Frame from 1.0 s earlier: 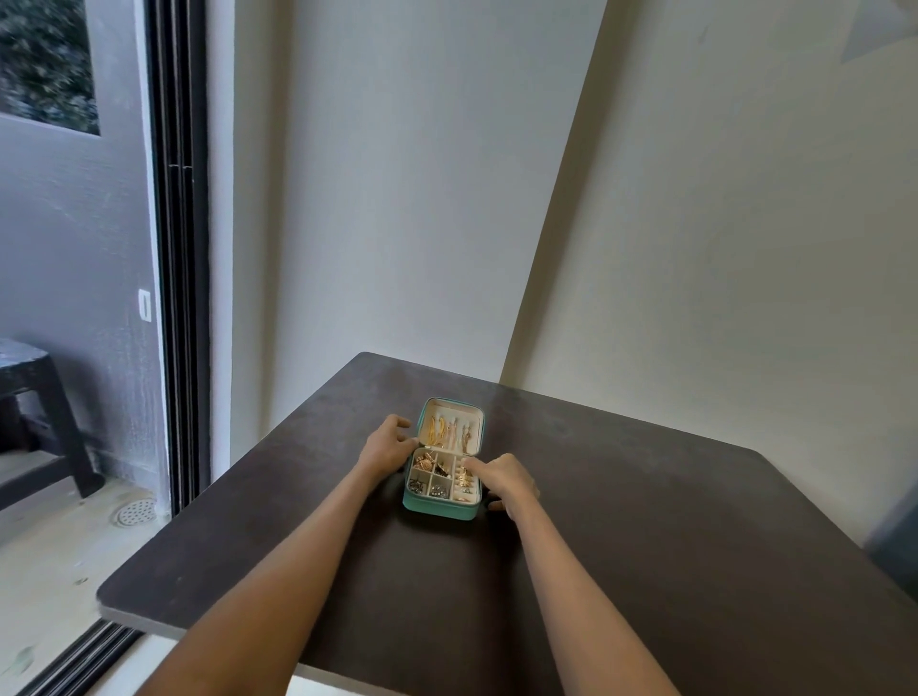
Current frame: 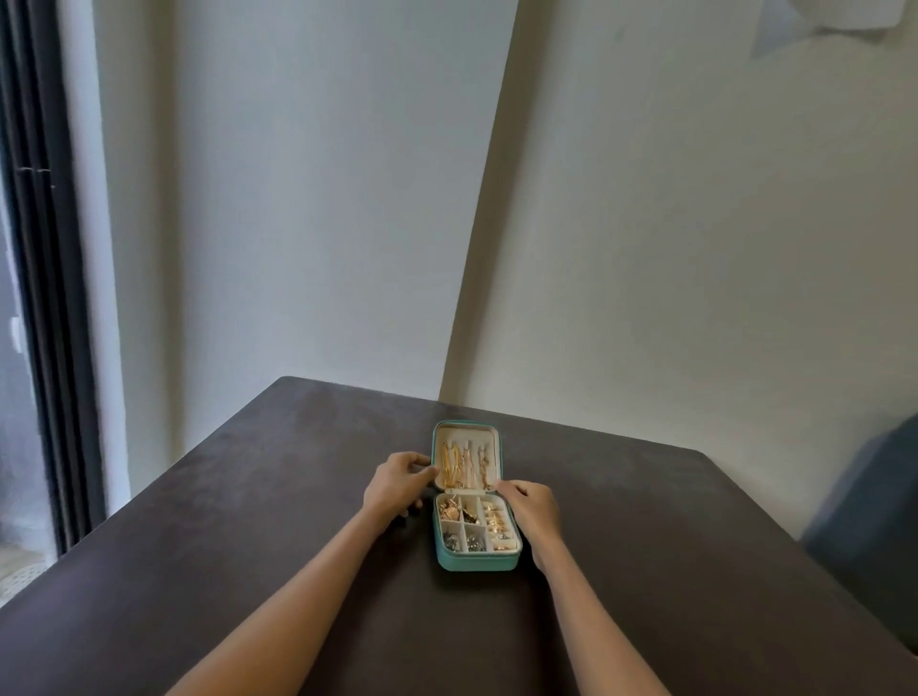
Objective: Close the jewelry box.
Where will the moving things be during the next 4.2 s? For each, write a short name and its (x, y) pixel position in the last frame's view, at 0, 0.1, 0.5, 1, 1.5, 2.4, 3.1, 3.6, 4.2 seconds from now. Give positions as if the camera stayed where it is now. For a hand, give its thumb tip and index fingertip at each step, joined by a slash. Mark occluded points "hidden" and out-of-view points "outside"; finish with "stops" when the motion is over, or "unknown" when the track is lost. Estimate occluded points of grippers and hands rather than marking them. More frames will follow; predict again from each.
turquoise jewelry box: (475, 518) (487, 513) (513, 509) (521, 522) (525, 528) (524, 519) (527, 492) (530, 493) (531, 484)
left hand: (437, 465)/(431, 460) (450, 460)/(447, 456) (479, 462)/(481, 453) (477, 488)/(481, 472) (476, 504)/(482, 488) (518, 541)/(481, 492) (492, 498)/(492, 486) (491, 496)/(488, 489) (520, 513)/(519, 515)
right hand: (498, 484)/(492, 506) (511, 481)/(502, 498) (539, 479)/(532, 473) (549, 497)/(546, 488) (570, 496)/(549, 508) (559, 494)/(558, 497) (537, 514)/(544, 483) (535, 525)/(549, 488) (526, 522)/(544, 487)

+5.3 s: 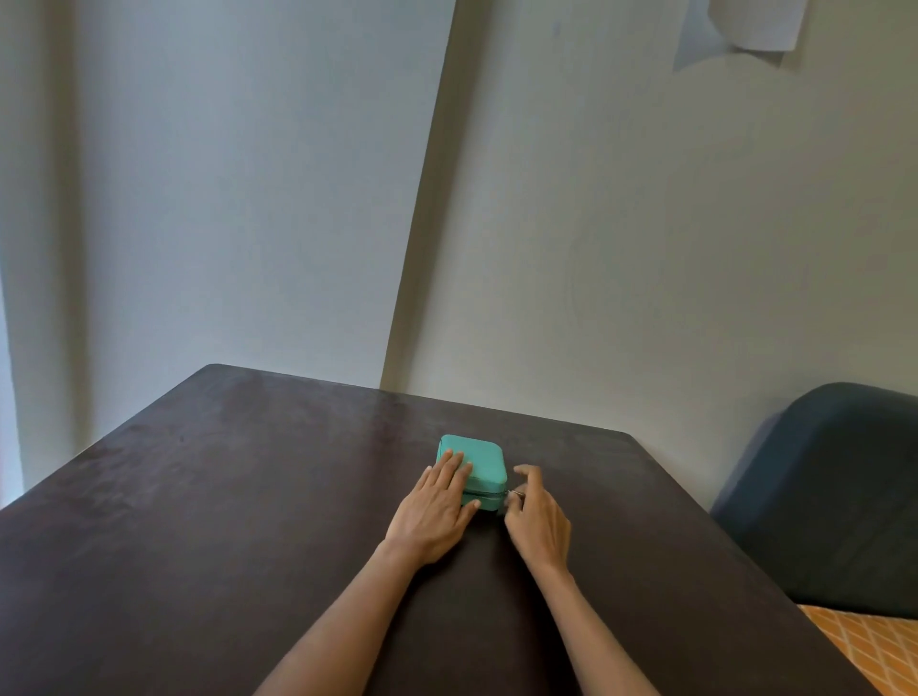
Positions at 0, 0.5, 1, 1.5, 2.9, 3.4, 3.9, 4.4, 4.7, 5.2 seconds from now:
turquoise jewelry box: (470, 472) (463, 468) (457, 473) (453, 470) (434, 464) (429, 468) (424, 467) (437, 485) (440, 484) (390, 411)
left hand: (476, 496)/(467, 452) (474, 490)/(465, 468) (449, 513)/(470, 484) (468, 494)/(470, 482) (461, 476)/(463, 455) (450, 473)/(451, 453) (411, 433)/(402, 421) (407, 464)/(409, 463) (424, 506)/(410, 457) (375, 425)/(365, 397)
right hand: (516, 494)/(515, 471) (489, 496)/(483, 494) (503, 488)/(499, 491) (472, 505)/(472, 512) (457, 498)/(463, 506) (466, 487)/(469, 493) (434, 495)/(448, 493) (475, 477)/(476, 474) (457, 499)/(470, 474) (400, 432)/(405, 404)

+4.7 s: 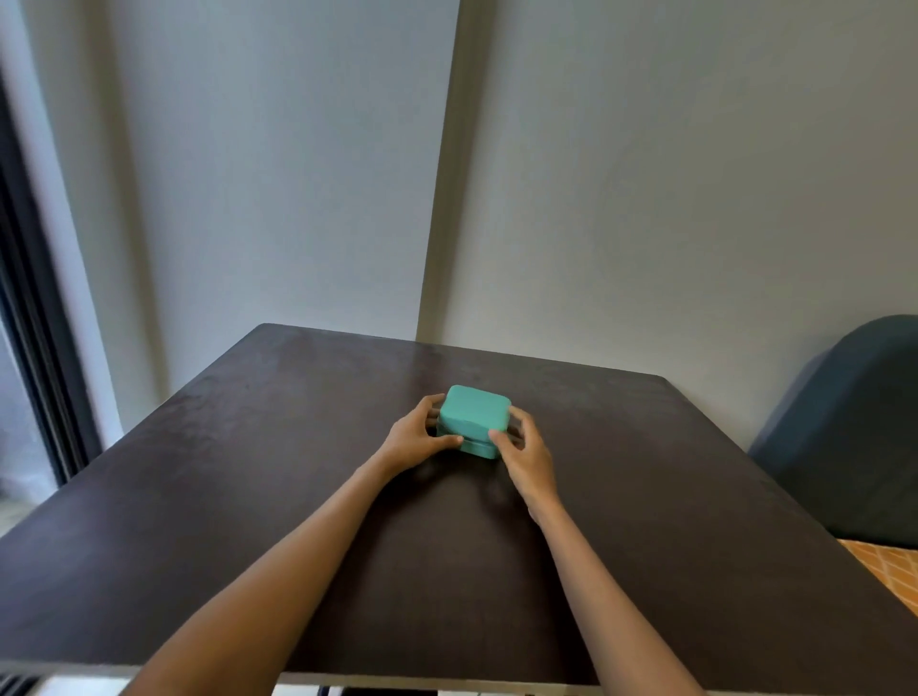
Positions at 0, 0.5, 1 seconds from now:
turquoise jewelry box: (475, 420) (426, 359) (405, 344)
left hand: (461, 439)/(447, 398) (413, 372)/(403, 347) (391, 354)/(384, 336)
right hand: (491, 433)/(502, 412) (436, 378)/(440, 352) (421, 356)/(423, 340)

